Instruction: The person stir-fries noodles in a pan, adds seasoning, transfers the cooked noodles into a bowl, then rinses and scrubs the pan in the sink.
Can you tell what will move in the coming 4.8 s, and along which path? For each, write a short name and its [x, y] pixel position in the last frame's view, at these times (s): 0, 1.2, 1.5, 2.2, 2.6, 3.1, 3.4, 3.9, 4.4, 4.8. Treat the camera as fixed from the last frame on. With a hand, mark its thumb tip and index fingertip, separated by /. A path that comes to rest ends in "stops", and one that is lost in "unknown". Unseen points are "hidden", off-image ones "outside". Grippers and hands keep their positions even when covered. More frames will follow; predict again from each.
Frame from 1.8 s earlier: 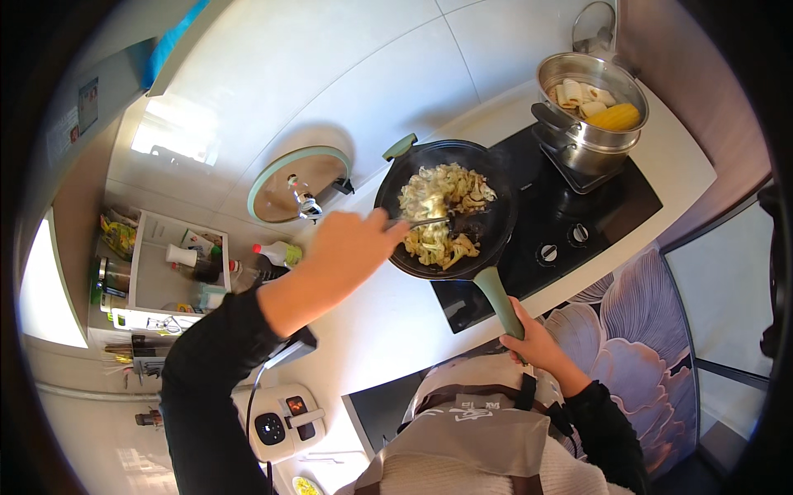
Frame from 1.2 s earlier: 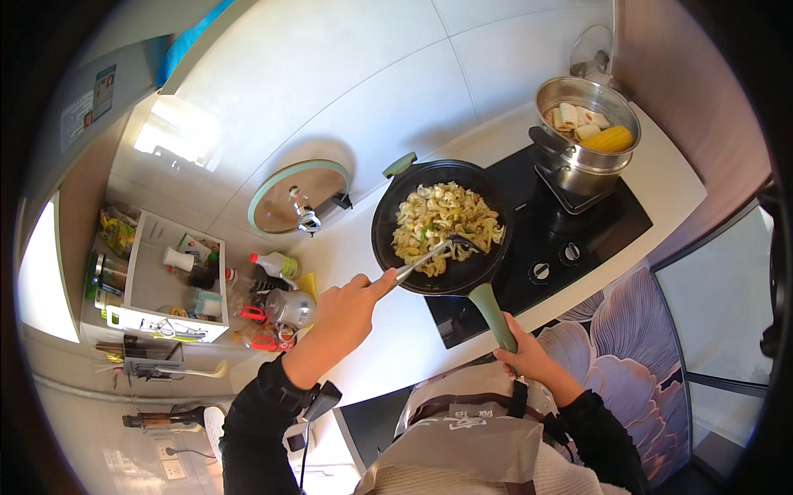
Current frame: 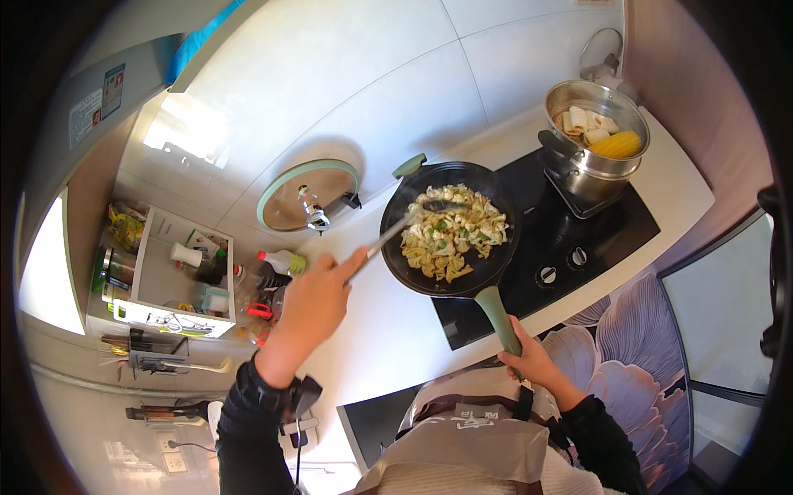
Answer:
metal-handled spatula: [394, 230] [392, 247] [382, 213] [411, 264] [402, 265] [385, 209] [379, 260] [418, 271] [404, 261] [372, 221]
left hand: [343, 287]/[360, 251] [327, 302]/[344, 274] [343, 236]/[353, 221] [386, 292]/[389, 278] [364, 318]/[376, 292] [340, 246]/[354, 226] [336, 260]/[347, 256] [390, 297]/[397, 286] [365, 315]/[379, 286] [340, 261]/[343, 231]

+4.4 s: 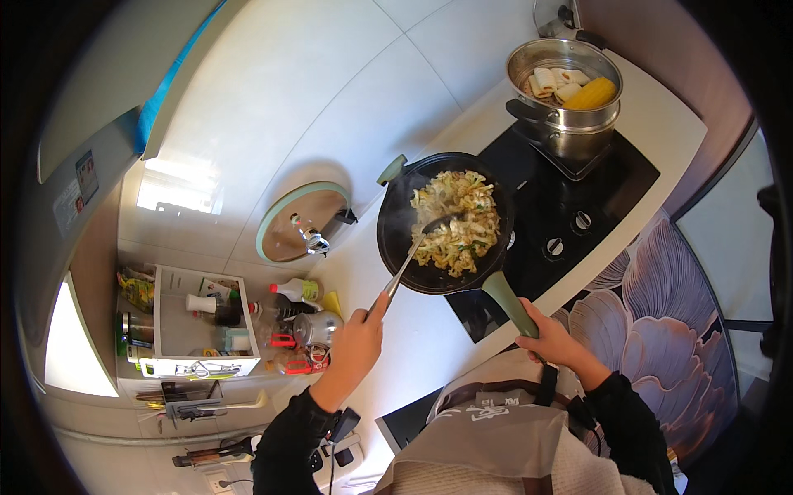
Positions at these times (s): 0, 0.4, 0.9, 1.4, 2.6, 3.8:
metal-handled spatula: [404, 266] [365, 233] [422, 235] [390, 298] [419, 255] [427, 250]
left hand: [377, 327]/[384, 296] [343, 279]/[339, 250] [347, 276]/[379, 245] [338, 358]/[360, 325] [373, 316]/[394, 280] [388, 294]/[414, 255]

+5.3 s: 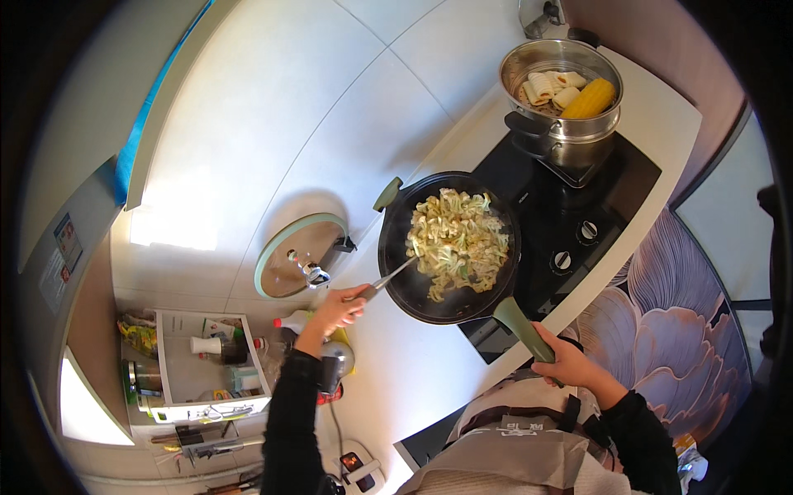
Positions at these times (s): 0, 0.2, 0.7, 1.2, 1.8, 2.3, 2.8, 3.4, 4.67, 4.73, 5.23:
metal-handled spatula: [395, 272] [396, 269] [367, 267] [437, 296] [414, 295] [416, 321] [420, 322] [446, 313] [422, 348] stops
left hand: [363, 303]/[369, 287] [369, 313]/[371, 288] [339, 311]/[347, 287] [413, 327]/[418, 313] [387, 361]/[393, 336] [390, 389]/[404, 358] [380, 399]/[397, 357] [430, 382]/[434, 341] [407, 377]/[397, 363] [407, 383]/[397, 369] [381, 393]/[366, 380]
right hand: [535, 370]/[531, 323] [536, 369]/[533, 322] [533, 366]/[529, 321] [529, 366]/[528, 322] [532, 364]/[529, 319] [533, 365]/[526, 320] [533, 363]/[531, 315] [559, 357]/[548, 316] [296, 332]/[280, 319] [291, 327]/[276, 315] [281, 309]/[276, 306]

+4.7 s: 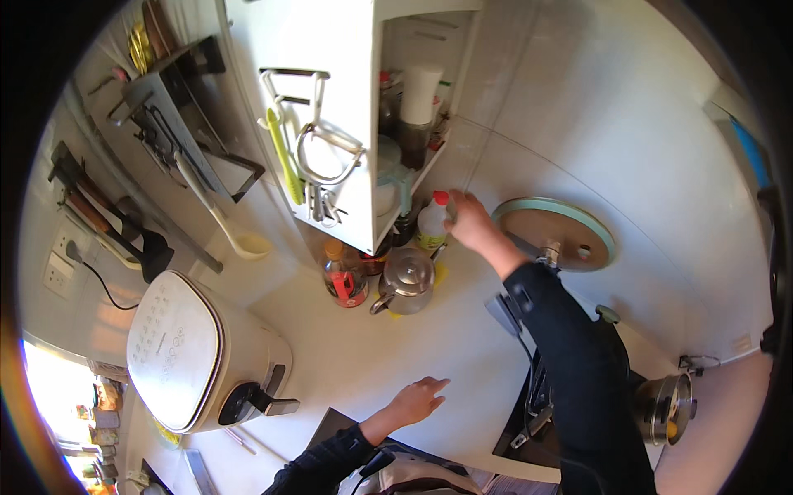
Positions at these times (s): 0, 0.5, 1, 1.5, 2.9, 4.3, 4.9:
white bottle with green label and red top: [434, 219] [447, 211] [505, 374] [513, 444] [543, 397] [530, 398] [452, 356]
small red bottle cap: hidden hidden [576, 374] hidden [603, 458] [580, 386] [498, 337]
left hand: [440, 398]/[446, 379] [414, 379]/[417, 352] [509, 403]/[499, 347] [514, 493]/[532, 434] [537, 434]/[557, 389] [526, 442]/[526, 375] [446, 388]/[441, 331]
right hand: [444, 222]/[450, 193] [457, 197]/[457, 188] [567, 387]/[577, 369] [573, 472]/[576, 468] [601, 459]/[605, 457] [579, 393]/[580, 384] [490, 353]/[495, 343]

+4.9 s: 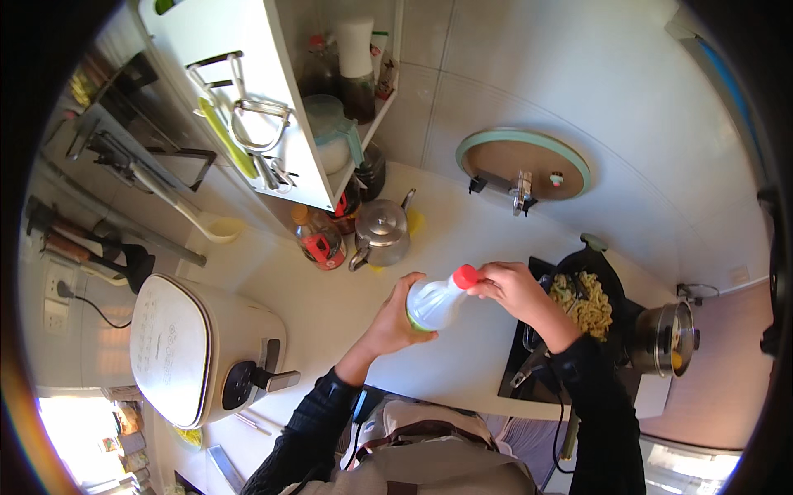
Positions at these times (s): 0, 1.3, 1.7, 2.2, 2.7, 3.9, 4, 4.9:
black wok with green handle: [582, 299] [582, 299] [578, 315] [573, 311] [564, 302] stops
metal-handled spatula: [530, 364] [530, 364] [530, 364] [563, 324] [601, 339] [596, 302] [582, 309] [598, 304]
white bottle with green label and red top: [436, 301] [425, 153] [405, 172] [431, 183] stops
left hand: [435, 334]/[421, 277] [420, 152]/[408, 144] [398, 160]/[392, 161] [514, 352]/[525, 321] [544, 348]/[548, 318] [570, 261]/[562, 257] [560, 265]/[549, 263] [566, 275]/[564, 262]
right hand: [473, 293]/[477, 281] [575, 432]/[584, 420] [548, 455]/[568, 443] [549, 432]/[555, 419] [544, 427]/[544, 412] [542, 428]/[543, 410] stops

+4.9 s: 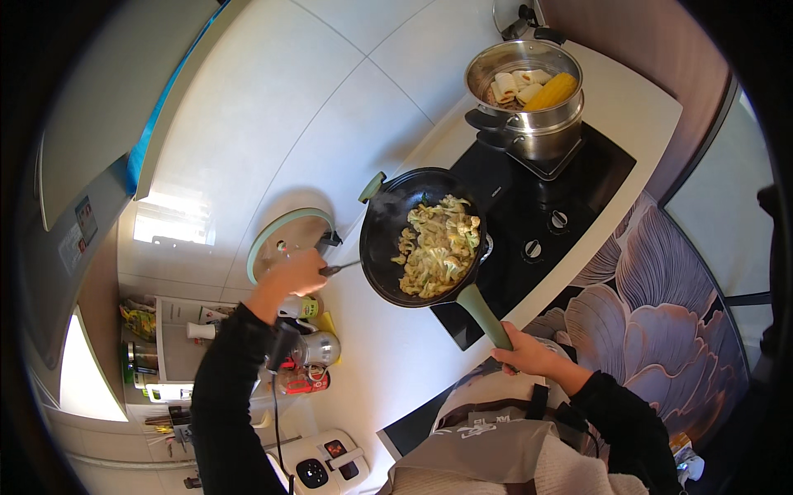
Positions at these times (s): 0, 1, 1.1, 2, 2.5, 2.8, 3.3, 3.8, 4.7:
metal-handled spatula: [347, 265] [391, 287] [389, 306] [425, 287] [388, 278] [366, 273] [381, 241] [356, 328] [353, 304]
left hand: [321, 285]/[325, 272] [367, 351]/[371, 323] [354, 361]/[365, 335] [406, 318]/[410, 307] [374, 334]/[370, 304] [340, 336]/[342, 305] [355, 278]/[366, 248] [316, 380]/[333, 346] [311, 361]/[333, 326]

